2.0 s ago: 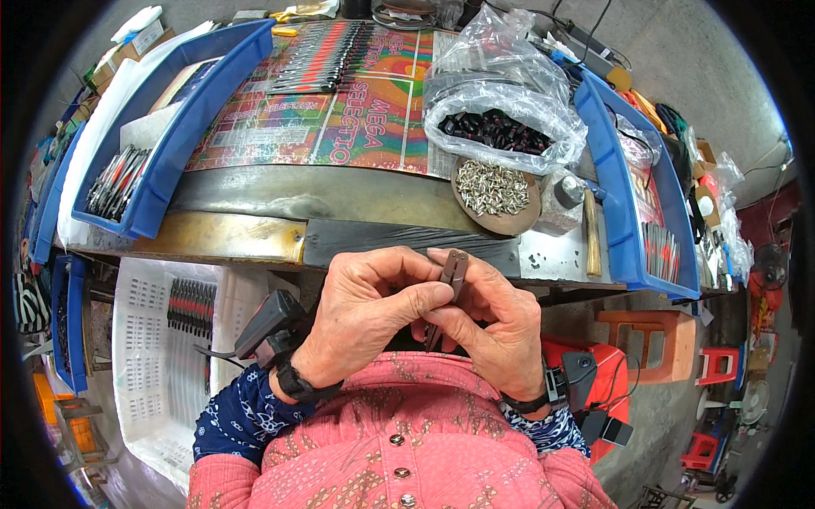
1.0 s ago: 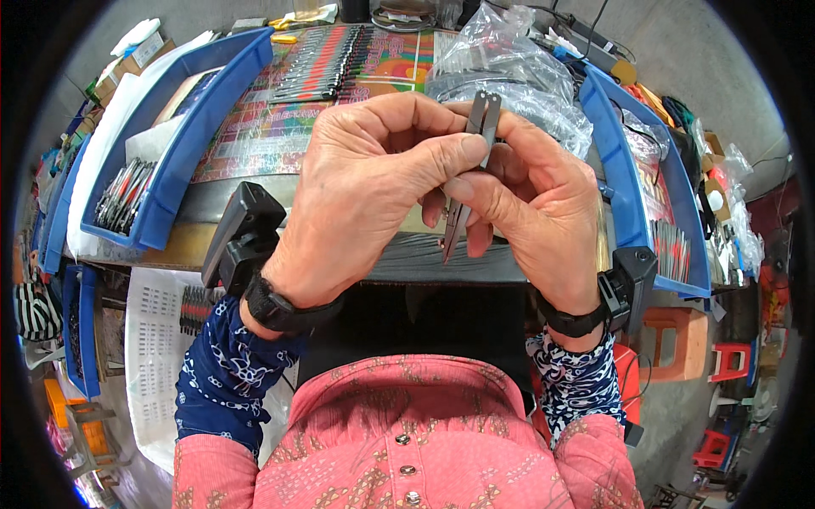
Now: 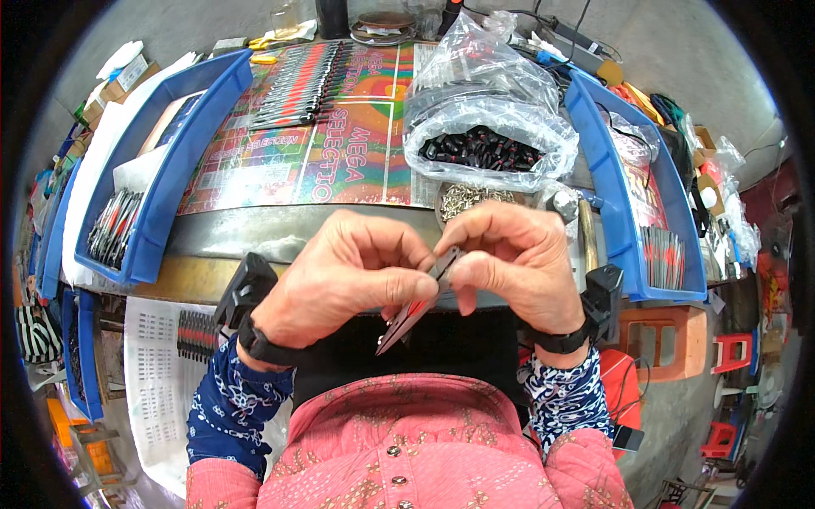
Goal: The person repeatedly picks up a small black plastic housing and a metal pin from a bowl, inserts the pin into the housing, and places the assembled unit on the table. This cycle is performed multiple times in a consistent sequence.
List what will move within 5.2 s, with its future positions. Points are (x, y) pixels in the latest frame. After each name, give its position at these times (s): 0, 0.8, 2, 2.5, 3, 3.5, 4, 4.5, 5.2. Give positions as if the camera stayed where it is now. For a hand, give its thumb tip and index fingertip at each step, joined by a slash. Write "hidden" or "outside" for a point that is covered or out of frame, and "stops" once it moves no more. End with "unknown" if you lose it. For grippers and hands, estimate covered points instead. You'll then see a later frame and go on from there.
red and grey metal blade pair: (418, 302) (406, 256) (375, 260) (417, 291) (430, 309) (431, 326) (423, 337) (412, 342) (413, 353)
small black plastic housing: hidden hidden (468, 153) (466, 276) (466, 296) (453, 318) (448, 329) (439, 334) (437, 347)
left hand: (431, 286)/(434, 282) (423, 267)/(420, 239) (386, 269)/(384, 246) (417, 304)/(419, 280) (424, 320)/(428, 300) (430, 338)/(435, 315) (424, 348)/(430, 325) (419, 352)/(419, 330) (419, 359)/(421, 341)
right hand: (449, 271)/(441, 249) (436, 249)/(434, 229) (471, 169)/(469, 148) (473, 273)/(465, 250) (476, 284)/(469, 279) (456, 303)/(451, 308) (446, 342)/(445, 318) (437, 341)/(438, 317) (441, 352)/(435, 331)

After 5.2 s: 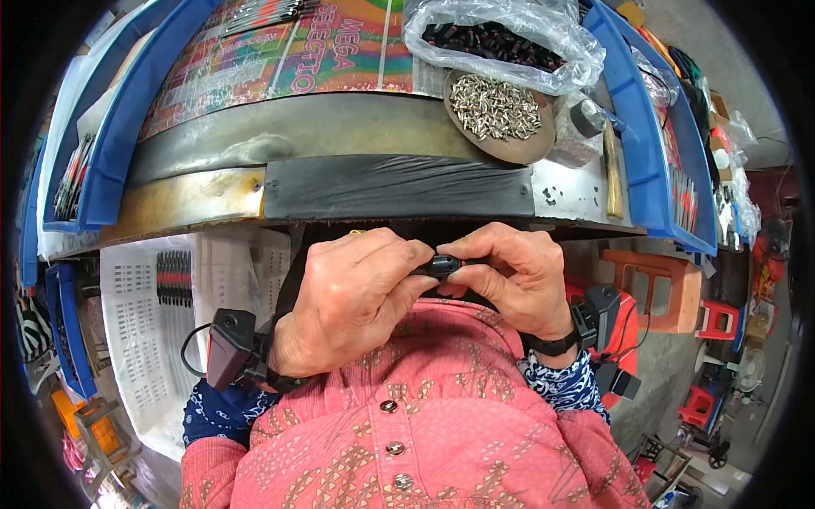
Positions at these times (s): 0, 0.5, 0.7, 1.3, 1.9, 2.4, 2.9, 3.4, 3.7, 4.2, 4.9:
red and grey metal blade pair: (415, 271) (419, 252) (421, 239) (394, 209) (398, 221) (413, 239) hidden hidden hidden hidden hidden
small black plastic housing: (444, 265) (459, 243) (464, 228) (434, 199) (436, 211) (452, 227) (448, 233) (446, 231) (451, 226) (454, 227) (451, 202)
small silver metal pin: hidden hidden hidden hidden hidden (470, 221) (457, 220) (451, 226) hidden hidden hidden
left hand: (422, 279)/(425, 255) (440, 259)/(441, 230) (440, 244)/(439, 218) (413, 215)/(416, 187) (414, 232)/(411, 202) (427, 251)/(427, 223) (427, 253)/(432, 228) (429, 252)/(438, 224) (426, 239)/(436, 216) (423, 239)/(436, 218) (424, 221)/(429, 195)
right hand: (450, 270)/(442, 244) (467, 254)/(457, 223) (489, 230)/(487, 199) (504, 173)/(512, 138) (510, 167)/(514, 156) (475, 222)/(491, 209) (469, 225)/(478, 213) (465, 230)/(470, 218) (467, 218)/(466, 197) (468, 219)/(453, 213) (515, 179)/(524, 149)

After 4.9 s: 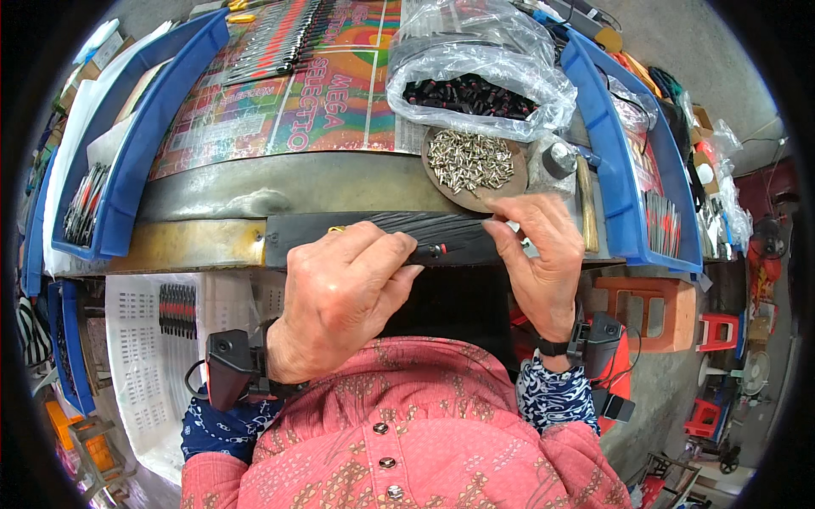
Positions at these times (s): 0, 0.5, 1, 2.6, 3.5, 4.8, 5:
small black plastic housing: (428, 252) (419, 241) (422, 253) (425, 266) stops
small silver metal pin: hidden hidden (473, 230) (431, 263) hidden hidden hidden
left hand: (405, 270)/(408, 247) (397, 261)/(397, 237) (401, 274)/(396, 251) (403, 280)/(408, 261) (407, 288)/(410, 271) (404, 284)/(403, 272) (405, 282)/(400, 276)
right hand: (489, 226)/(495, 199) (485, 217)/(485, 195) (479, 233)/(489, 224) (435, 270)/(447, 257) (435, 262)/(427, 264) (428, 260)/(422, 261) (429, 258)/(425, 261)

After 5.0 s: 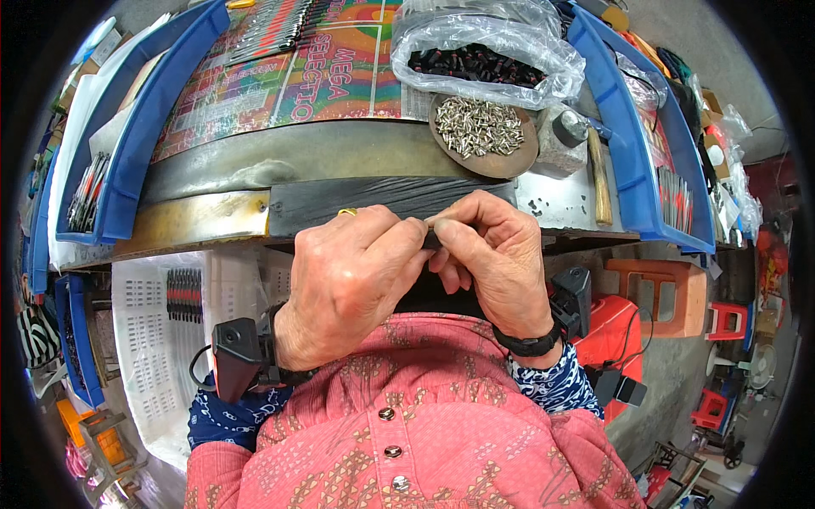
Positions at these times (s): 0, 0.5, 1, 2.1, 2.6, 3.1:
red and grey metal blade pair: hidden hidden hidden hidden (305, 128) (253, 71)
small black plastic housing: (432, 238) (428, 238) (426, 244) (426, 238) (329, 124) (272, 65)
left hand: (413, 250)/(409, 242) (414, 248)/(411, 243) (412, 255)/(409, 249) (417, 253)/(411, 242) (317, 138)/(313, 114) (253, 76)/(259, 59)
right hand: (439, 223)/(434, 227) (437, 222)/(433, 229) (435, 227)/(431, 234) (436, 224)/(431, 229) (476, 205)/(472, 185) (468, 211)/(462, 201)

